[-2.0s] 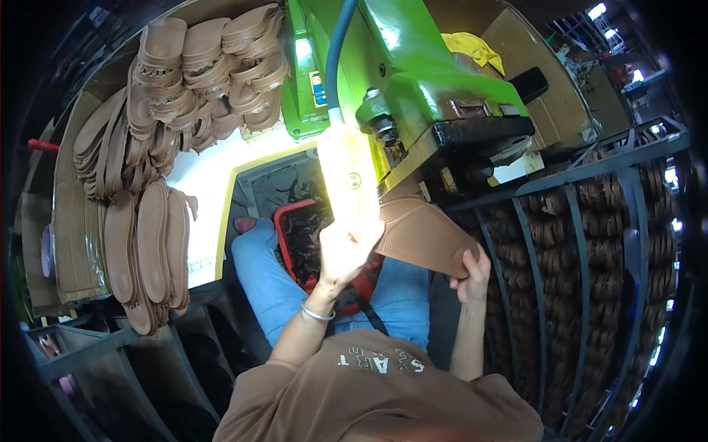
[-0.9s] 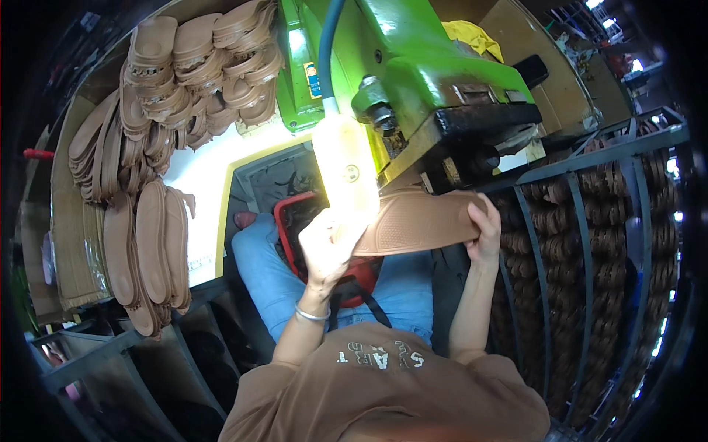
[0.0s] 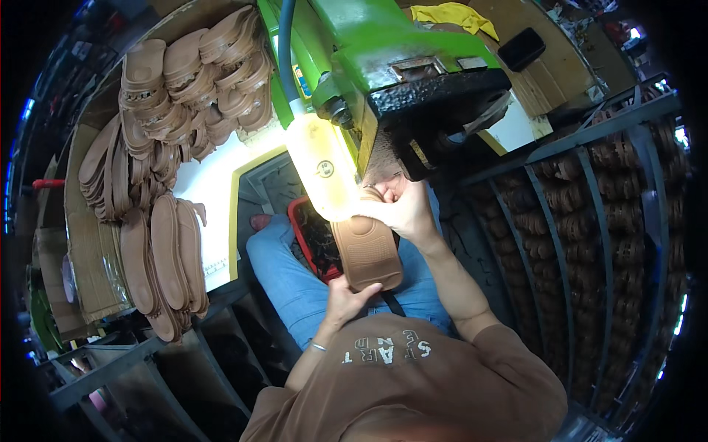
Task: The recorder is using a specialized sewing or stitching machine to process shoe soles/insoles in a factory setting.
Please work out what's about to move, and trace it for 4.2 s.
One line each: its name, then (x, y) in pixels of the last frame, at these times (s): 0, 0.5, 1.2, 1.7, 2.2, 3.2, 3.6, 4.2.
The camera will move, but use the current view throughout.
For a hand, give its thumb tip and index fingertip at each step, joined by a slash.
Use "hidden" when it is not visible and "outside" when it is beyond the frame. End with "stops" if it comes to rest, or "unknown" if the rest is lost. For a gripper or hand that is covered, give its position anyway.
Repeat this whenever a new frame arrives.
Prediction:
brown rubber shoe sole: (366, 245) (386, 232) (391, 242) (417, 73) (405, 47) stops
brown rubber shoe sole: (167, 251) (167, 251) (167, 251) (164, 242) (183, 255) (419, 226) (393, 212) (441, 199)
left hand: (378, 286)/(372, 273) (373, 239)/(364, 206) (343, 232)/(336, 217) (189, 272)/(170, 274) (178, 286)/(155, 291) (379, 215)/(369, 197) (331, 231)/(320, 212) (399, 205)/(384, 198)
right hand: (356, 212)/(371, 167) (386, 217)/(413, 180) (401, 218)/(407, 193) (443, 129)/(429, 117) (386, 128)/(372, 127) (460, 261)/(462, 235) (459, 189)/(463, 167) (493, 200)/(500, 184)

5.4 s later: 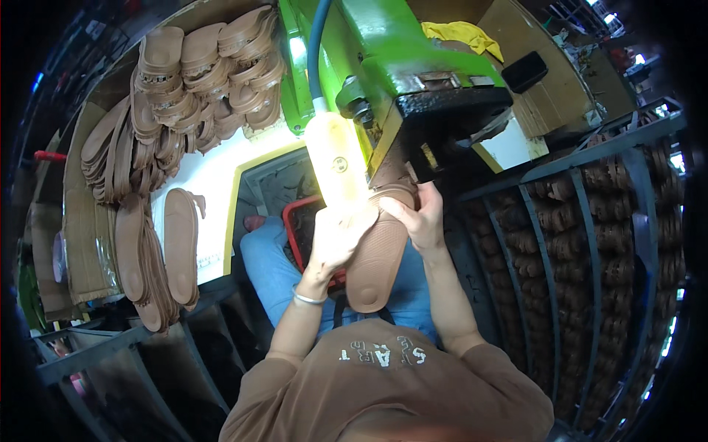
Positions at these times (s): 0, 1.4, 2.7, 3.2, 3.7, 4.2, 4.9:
brown rubber shoe sole: (378, 250) (338, 241) (457, 48) stops
brown rubber shoe sole: (180, 246) (180, 246) (195, 235) (398, 257) (396, 245) (435, 206) (340, 246)
left hand: (372, 219)/(370, 202) (283, 261)/(272, 254) (206, 275)/(177, 265) (381, 253)/(350, 202) (400, 212)/(395, 200) (385, 216)/(381, 206) (296, 282)/(294, 266)
right hand: (385, 201)/(394, 183) (383, 209)/(386, 185) (430, 130)/(441, 119) (436, 273)/(435, 253) (399, 293)/(399, 268) (487, 188)/(489, 167) (385, 208)/(383, 181)

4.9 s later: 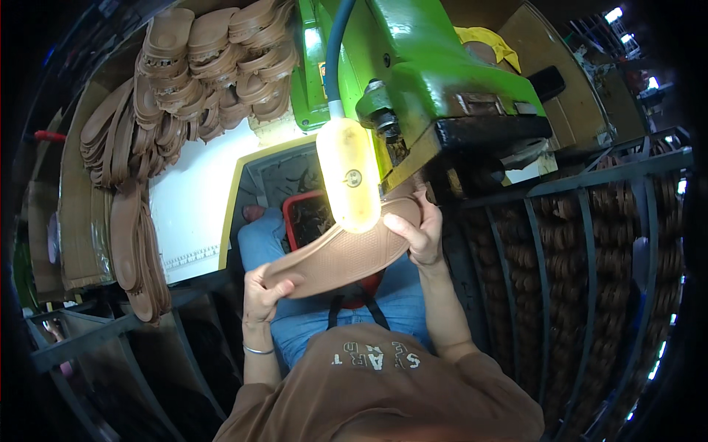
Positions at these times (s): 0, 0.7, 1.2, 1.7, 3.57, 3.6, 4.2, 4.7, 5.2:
brown rubber shoe sole: (343, 252) (412, 259) (413, 228) (439, 227) (351, 242) (350, 242) (435, 239) (388, 239) (402, 257)
left hand: (294, 283)/(293, 266) (393, 230)/(390, 219) (367, 240)/(363, 217) (401, 220)/(397, 209) (295, 259)/(285, 243) (292, 263)/(283, 249) (297, 265)/(286, 244) (373, 228)/(365, 209) (346, 241)/(341, 226)
right hand: (393, 216)/(393, 187) (426, 314)/(424, 294) (482, 200)/(478, 190) (493, 231)/(493, 226) (409, 213)/(414, 189) (402, 214)/(408, 188) (474, 205)/(474, 198) (396, 220)/(408, 207) (387, 224)/(393, 209)

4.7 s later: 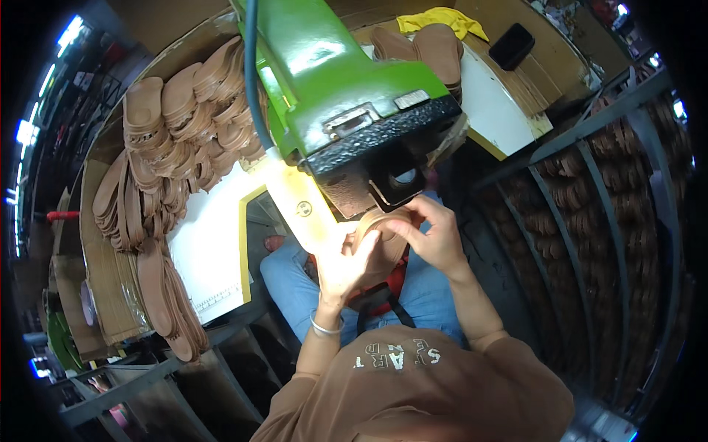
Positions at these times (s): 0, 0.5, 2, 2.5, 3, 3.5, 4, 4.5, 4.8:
brown rubber shoe sole: (379, 245) (391, 260) hidden hidden hidden hidden hidden hidden hidden
brown rubber shoe sole: (155, 287) (155, 287) (407, 253) (425, 232) (368, 245) (374, 258) (367, 269) (376, 266) (380, 257)
left hand: (373, 236)/(361, 220) (349, 254)/(342, 241) (410, 224)/(407, 212) (392, 229)/(389, 215) (324, 268)/(320, 247) (366, 262)/(365, 246) (352, 266)/(351, 253) (370, 244)/(366, 237) (378, 225)/(371, 219)
right hand: (389, 224)/(399, 209) (380, 230)/(384, 215) (406, 298)/(404, 274) (485, 245)/(490, 226) (439, 205)/(440, 183) (401, 216)/(400, 197) (379, 221)/(378, 206) (389, 213)/(392, 206) (402, 225)/(403, 207)

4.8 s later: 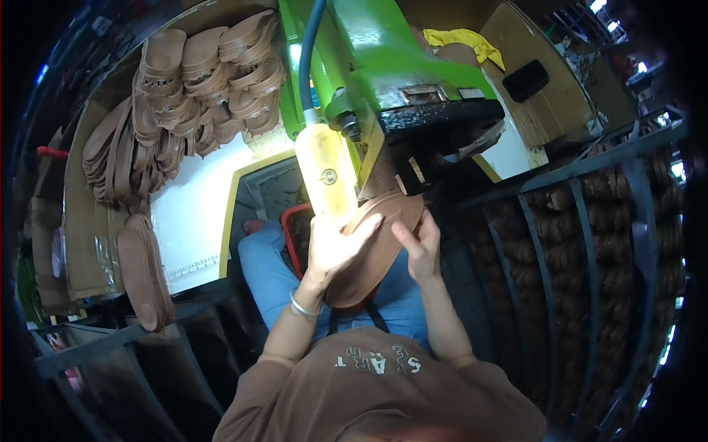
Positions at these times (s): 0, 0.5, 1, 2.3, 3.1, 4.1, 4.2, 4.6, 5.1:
brown rubber shoe sole: (374, 250) (373, 259) (411, 253) (358, 257) (488, 76) (465, 55) stops
brown rubber shoe sole: (140, 273) (140, 273) (140, 273) (140, 273) (152, 260) (396, 250) (394, 254) (426, 231) (345, 235)
left hand: (374, 219)/(367, 212) (358, 235)/(355, 219) (374, 240)/(371, 214) (335, 304)/(324, 300) (167, 292)/(138, 288) (404, 207)/(404, 208) (390, 214)/(389, 210) (376, 223)/(372, 204) (289, 241)/(286, 224)
right hand: (397, 223)/(400, 206) (382, 314)/(378, 297) (460, 294)/(460, 282) (364, 212)/(380, 170) (470, 87)/(493, 88) (382, 310)/(382, 288) (387, 312)/(388, 286) (485, 228)/(488, 214) (423, 199)/(426, 181)

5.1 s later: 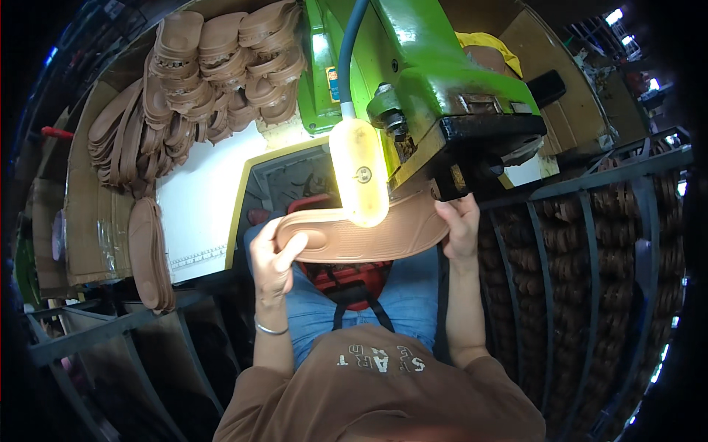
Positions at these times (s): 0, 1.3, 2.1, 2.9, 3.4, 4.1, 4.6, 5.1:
brown rubber shoe sole: (365, 233) (392, 250) (396, 228) (357, 242) (385, 253) (444, 53) stops
brown rubber shoe sole: (147, 254) (147, 254) (147, 254) (147, 254) (147, 254) (147, 254) (147, 240) (148, 241)
left hand: (301, 236)/(298, 218) (390, 223)/(385, 211) (347, 237)/(339, 215) (302, 255)/(295, 242) (383, 303)/(380, 289) (329, 250)/(329, 245) (168, 262)/(144, 258) (167, 269)/(139, 275)
right hand: (438, 201)/(442, 183) (402, 238)/(409, 217) (460, 198)/(459, 190) (418, 201)/(419, 197) (390, 214)/(410, 188) (468, 82)/(457, 73) (513, 81)/(509, 94) (493, 73)/(478, 77)

